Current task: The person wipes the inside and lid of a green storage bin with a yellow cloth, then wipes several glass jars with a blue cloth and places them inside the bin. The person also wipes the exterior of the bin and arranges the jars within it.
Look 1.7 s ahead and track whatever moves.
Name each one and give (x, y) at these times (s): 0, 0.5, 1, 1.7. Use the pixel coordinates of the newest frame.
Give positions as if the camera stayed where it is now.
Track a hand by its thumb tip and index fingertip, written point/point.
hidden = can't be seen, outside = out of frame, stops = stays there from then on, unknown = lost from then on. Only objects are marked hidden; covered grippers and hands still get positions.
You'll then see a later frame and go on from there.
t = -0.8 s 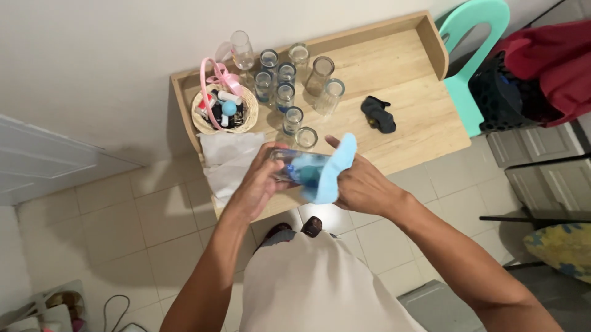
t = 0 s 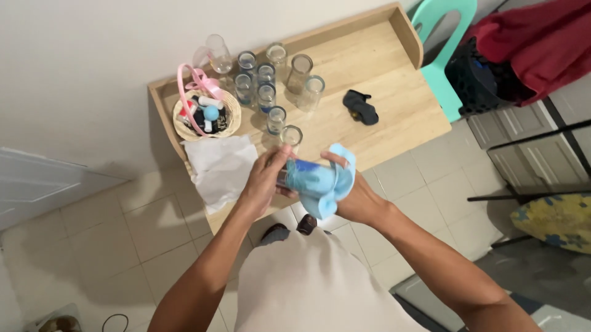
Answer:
clear glass jar with blue print: (305, 177) (322, 188) (335, 174) (295, 222)
light blue cloth: (331, 183) (347, 151) (363, 174) (306, 164)
left hand: (286, 154)/(295, 158) (314, 173)/(338, 173) (326, 184)/(334, 161) (301, 224)/(297, 182)
right hand: (317, 203)/(315, 173) (343, 148)/(342, 160) (332, 178)/(334, 162) (302, 167)/(301, 169)

